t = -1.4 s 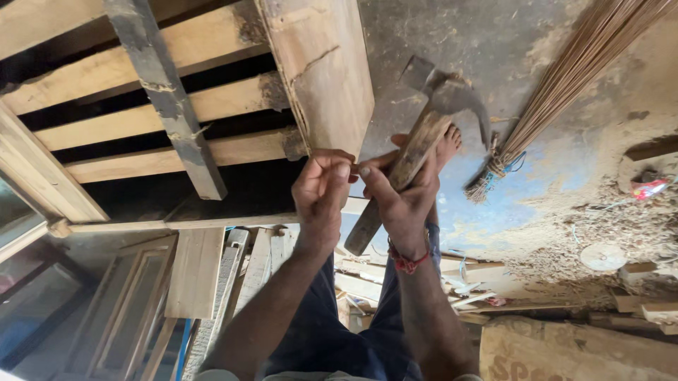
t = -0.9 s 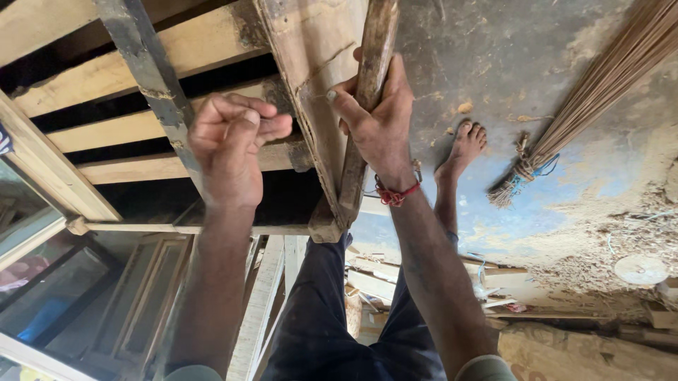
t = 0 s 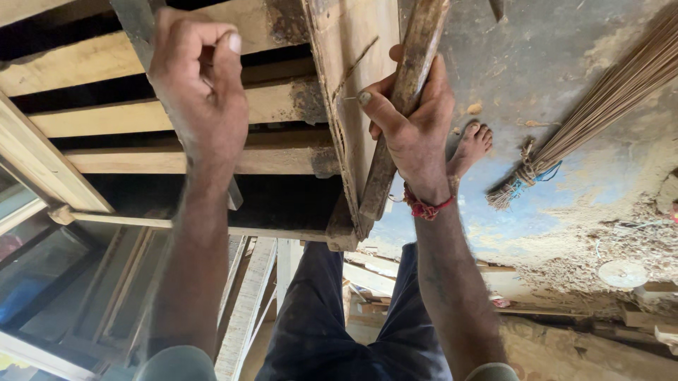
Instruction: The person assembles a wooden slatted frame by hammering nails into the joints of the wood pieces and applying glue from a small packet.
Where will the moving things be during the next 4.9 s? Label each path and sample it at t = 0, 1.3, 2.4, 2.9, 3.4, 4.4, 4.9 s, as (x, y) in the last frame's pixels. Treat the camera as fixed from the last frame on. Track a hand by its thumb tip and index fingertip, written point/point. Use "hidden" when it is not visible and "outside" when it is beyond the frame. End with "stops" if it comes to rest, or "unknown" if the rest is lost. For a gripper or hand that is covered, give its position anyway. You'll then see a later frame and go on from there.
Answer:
claw hammer with wooden handle: (413, 69) (429, 73) (455, 138) (468, 140) (412, 137) (408, 151) (391, 152)
left hand: (227, 35)/(229, 46) (345, 99)/(350, 107) (344, 100)/(350, 104) (296, 109)/(287, 81) (314, 86)/(320, 70) (314, 88)/(319, 78) (299, 87)/(309, 62)
right hand: (370, 92)/(394, 53) (414, 86)/(430, 47) (436, 164)/(466, 109) (463, 162)/(493, 113) (417, 161)/(446, 107) (416, 172)/(449, 124) (429, 172)/(462, 124)

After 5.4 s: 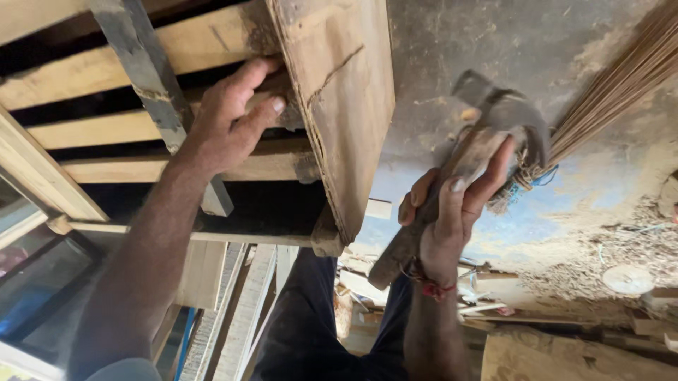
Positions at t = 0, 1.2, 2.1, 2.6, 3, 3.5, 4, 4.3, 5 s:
claw hammer with wooden handle: (464, 169) (502, 210) (465, 223) (466, 221) (468, 223) (468, 226) (445, 221) (424, 214) (395, 209)
left hand: (278, 103)/(272, 62) (213, 122)/(217, 113) unknown
right hand: (418, 177)/(454, 136) (500, 208)/(529, 176) (460, 226)/(487, 192) (460, 223)/(488, 193) (460, 225)/(490, 196) (459, 230)/(490, 200) (436, 228)/(467, 192) (419, 226)/(443, 184) (395, 223)/(415, 178)

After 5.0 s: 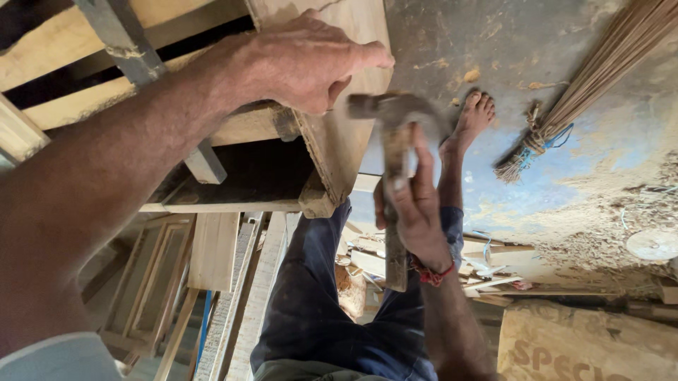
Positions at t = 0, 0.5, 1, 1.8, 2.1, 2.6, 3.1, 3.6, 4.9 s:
claw hammer with wooden handle: (396, 164) (378, 166) (387, 164) (425, 165) (414, 169) (430, 164) (424, 159) (407, 127) (386, 124)
left hand: (323, 91)/(380, 61) (325, 96)/(384, 60) (284, 146)/(264, 100) (280, 142)/(266, 97) (280, 140)/(264, 99) (279, 144)/(266, 93) (288, 128)/(294, 129) (318, 154)/(258, 95) (322, 165)/(275, 110)
right hand: (395, 178)/(419, 128) (385, 180)/(406, 132) (395, 175)/(418, 128) (407, 182)/(442, 139) (401, 182)/(435, 137) (426, 177)/(461, 128) (396, 174)/(414, 158) (402, 140)/(392, 132) (381, 140)/(367, 129)

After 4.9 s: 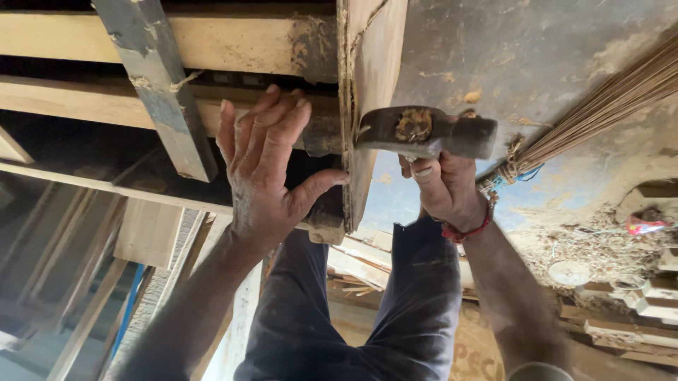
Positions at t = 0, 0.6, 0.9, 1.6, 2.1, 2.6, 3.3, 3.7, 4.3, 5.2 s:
claw hammer with wooden handle: (426, 148) (443, 136) (491, 132) (473, 62) (510, 41) outside (512, 34) (593, 41) outside outside
small steel nail: hidden hidden hidden hidden hidden hidden (400, 3) outside stops
left hand: (348, 180)/(304, 106) (340, 189)/(308, 113) (363, 208)/(322, 114) (301, 108)/(281, 53) (330, 69)/(311, 9) (352, 135)/(325, 22) (339, 132)/(311, 36) (332, 112)/(310, 8) (328, 76)/(320, 26) (347, 88)/(312, 21)
right hand: (421, 165)/(399, 148) (443, 146)/(445, 122) (482, 158)/(542, 61) (460, 87)/outside (497, 73)/outside (562, 21)/outside (490, 70)/outside (508, 101)/(537, 42) outside outside

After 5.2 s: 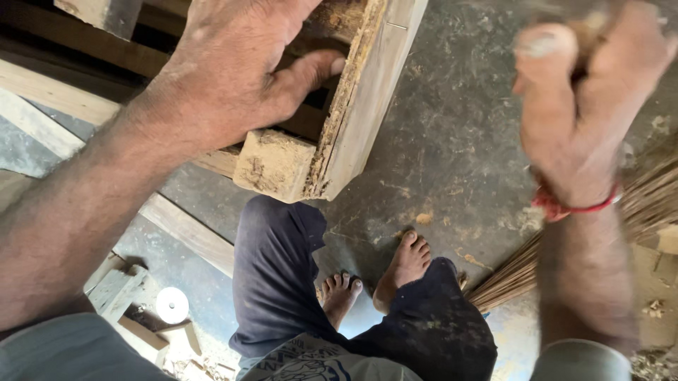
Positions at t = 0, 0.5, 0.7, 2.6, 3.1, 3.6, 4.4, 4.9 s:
claw hammer with wooden handle: (583, 42) (502, 84) (525, 100) (540, 146) (555, 98) hidden hidden (603, 101)
left hand: (331, 72)/outside (331, 45)/outside (350, 56)/outside unknown
right hand: (541, 58)/(551, 34) (491, 91)/(486, 75) (520, 108)/(516, 99) (470, 123)/(459, 109) (564, 115)/(556, 86) (566, 68)/(565, 67) (594, 64)/(575, 66) (615, 117)/(578, 113)

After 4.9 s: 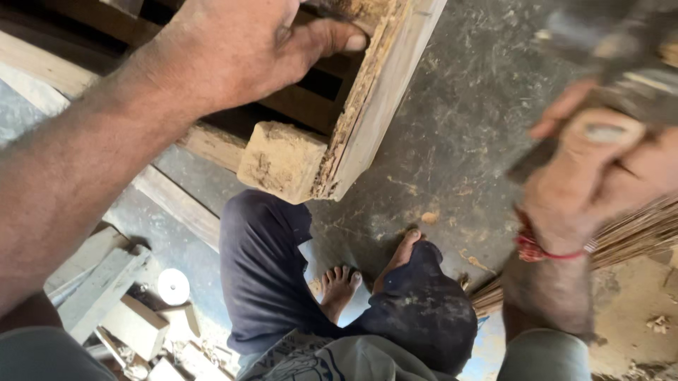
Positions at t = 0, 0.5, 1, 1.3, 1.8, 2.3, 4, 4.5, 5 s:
claw hammer with wooden handle: (599, 95) (498, 79) (515, 107) (482, 99) (526, 117) (510, 168) (451, 159) (529, 99) (520, 105)
right hand: (610, 113)/(571, 107) (494, 98)/(486, 79) (521, 112)/(492, 108) (506, 120)/(490, 107) (514, 110)/(491, 89) (494, 164)/(503, 138) (461, 143)/(506, 105) (555, 117)/(500, 96) (514, 116)/(482, 116)

